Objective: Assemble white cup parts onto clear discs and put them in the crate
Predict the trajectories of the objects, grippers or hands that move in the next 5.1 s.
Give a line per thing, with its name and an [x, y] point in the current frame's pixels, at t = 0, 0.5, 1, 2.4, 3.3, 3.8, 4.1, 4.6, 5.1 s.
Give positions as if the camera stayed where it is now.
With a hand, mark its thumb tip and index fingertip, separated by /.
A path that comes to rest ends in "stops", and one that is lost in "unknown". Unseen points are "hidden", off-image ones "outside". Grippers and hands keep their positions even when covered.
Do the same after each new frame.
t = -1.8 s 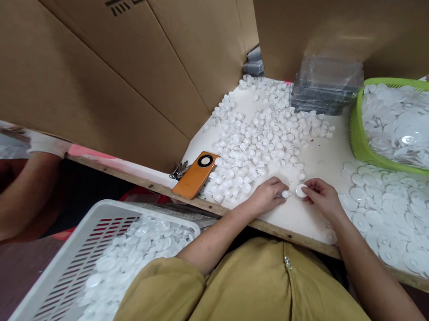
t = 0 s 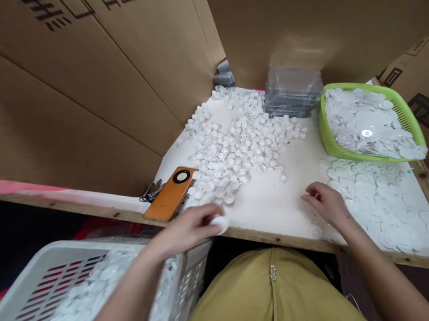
small white cup part: hidden hidden [275, 199] hidden [273, 200] [267, 205] hidden hidden hidden
clear round disc: hidden [313, 197] [294, 197] [275, 201] [273, 201] [267, 205] hidden hidden hidden
left hand: [220, 230]/[222, 226] [241, 199]/[245, 194] [275, 203]/[279, 196] [277, 206]/[274, 202] [276, 203]/[272, 200] [267, 206]/[266, 203] [136, 257]/[134, 256] [228, 208]/[232, 203] [280, 204]/[281, 202]
right hand: [302, 198]/[306, 196] [315, 201]/[317, 202] [294, 196]/[295, 196] [271, 199]/[278, 199] [272, 200]/[278, 197] [293, 181]/[294, 183] [321, 173]/[317, 167] [312, 186]/[312, 183] [311, 185]/[309, 181]

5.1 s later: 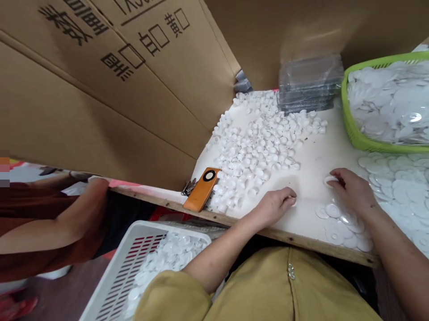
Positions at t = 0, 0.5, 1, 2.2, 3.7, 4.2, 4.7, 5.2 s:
clear round disc: [331, 181] [316, 191] [294, 201] hidden hidden hidden hidden hidden
small white cup part: hidden hidden hidden hidden [288, 198] [289, 195] [195, 236] hidden
clear round disc: hidden hidden hidden hidden [292, 199] [290, 197] [195, 236] hidden
left hand: [293, 200]/[296, 199] [295, 209]/[298, 197] [300, 207]/[295, 201] [185, 238]/[184, 232] [292, 206]/[291, 193] [292, 202]/[288, 196] [196, 239]/[198, 233] [259, 188]/[257, 181]
right hand: [332, 181]/[331, 177] [315, 188]/[319, 189] [292, 200]/[298, 199] [356, 190]/[361, 186] [289, 197]/[296, 197] [287, 196]/[294, 193] [350, 170]/[354, 165] [343, 177]/[345, 171]

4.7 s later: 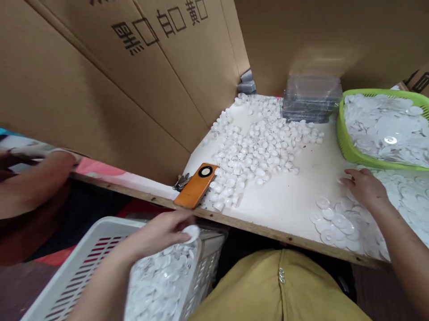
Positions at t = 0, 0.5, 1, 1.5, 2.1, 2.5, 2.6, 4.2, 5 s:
clear round disc: hidden [336, 183] [316, 191] [284, 197] [278, 196] [277, 196] [278, 194] hidden hidden
left hand: [192, 237]/[194, 231] [261, 188]/[258, 181] [278, 205]/[284, 198] [280, 203]/[280, 196] [281, 203]/[274, 198] [280, 203]/[273, 198] [281, 201]/[272, 199] [136, 263]/[140, 251] [270, 184]/[275, 179]
right hand: [343, 177]/[345, 174] [335, 184]/[337, 179] [317, 189]/[318, 187] [283, 195]/[288, 195] [277, 197]/[283, 196] [276, 196]/[282, 196] [275, 192]/[282, 196] [335, 189]/[334, 186] [335, 189]/[334, 189]

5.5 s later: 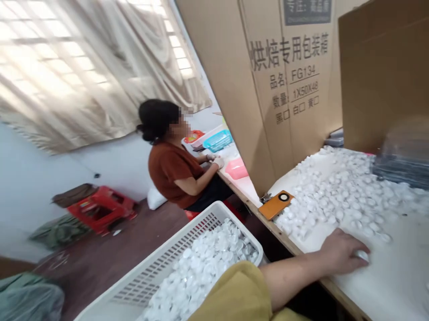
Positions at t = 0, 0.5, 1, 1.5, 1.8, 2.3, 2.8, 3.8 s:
clear round disc: outside [424, 278] [403, 271] [365, 261] [364, 257] [364, 257] hidden hidden
clear round disc: hidden hidden hidden hidden hidden hidden outside [383, 259]
left hand: [369, 268]/[368, 254] [369, 267]/[370, 256] [367, 270]/[370, 262] [374, 269]/[366, 262] [370, 274]/[365, 260] [362, 266]/[362, 257] [274, 224]/[274, 221] [362, 261]/[363, 253]

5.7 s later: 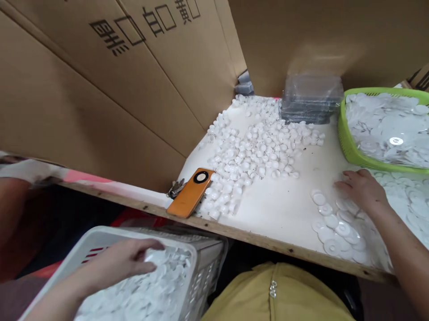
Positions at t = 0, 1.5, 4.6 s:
left hand: [160, 258]/[166, 249] [286, 207]/[291, 205] [285, 215]/[283, 208]
right hand: [337, 180]/[341, 178] [336, 181]/[330, 175] unknown

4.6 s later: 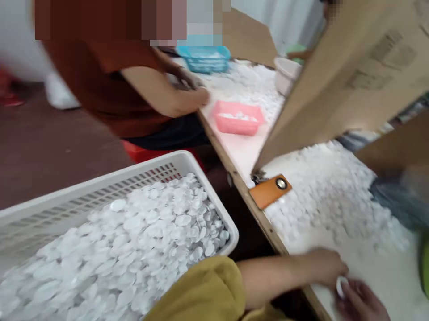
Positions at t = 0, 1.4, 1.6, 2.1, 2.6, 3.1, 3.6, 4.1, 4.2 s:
small white cup part: hidden [345, 271] [344, 268] [265, 236] hidden hidden hidden hidden hidden
clear round disc: hidden [347, 274] [346, 272] [265, 236] hidden hidden hidden hidden hidden
small white cup part: hidden hidden hidden hidden [349, 247] [353, 278] [342, 276] [341, 271] [340, 270]
clear round disc: hidden hidden hidden [387, 298] [383, 300] [387, 295] [361, 288] [343, 275] [342, 274]
left hand: [342, 283]/[340, 273] [352, 287]/[345, 273] [348, 283]/[344, 270] [267, 247]/[266, 239] [346, 247]/[351, 240] [356, 289]/[354, 287] [340, 287]/[344, 278] [345, 287]/[343, 278] [342, 280]/[340, 272]

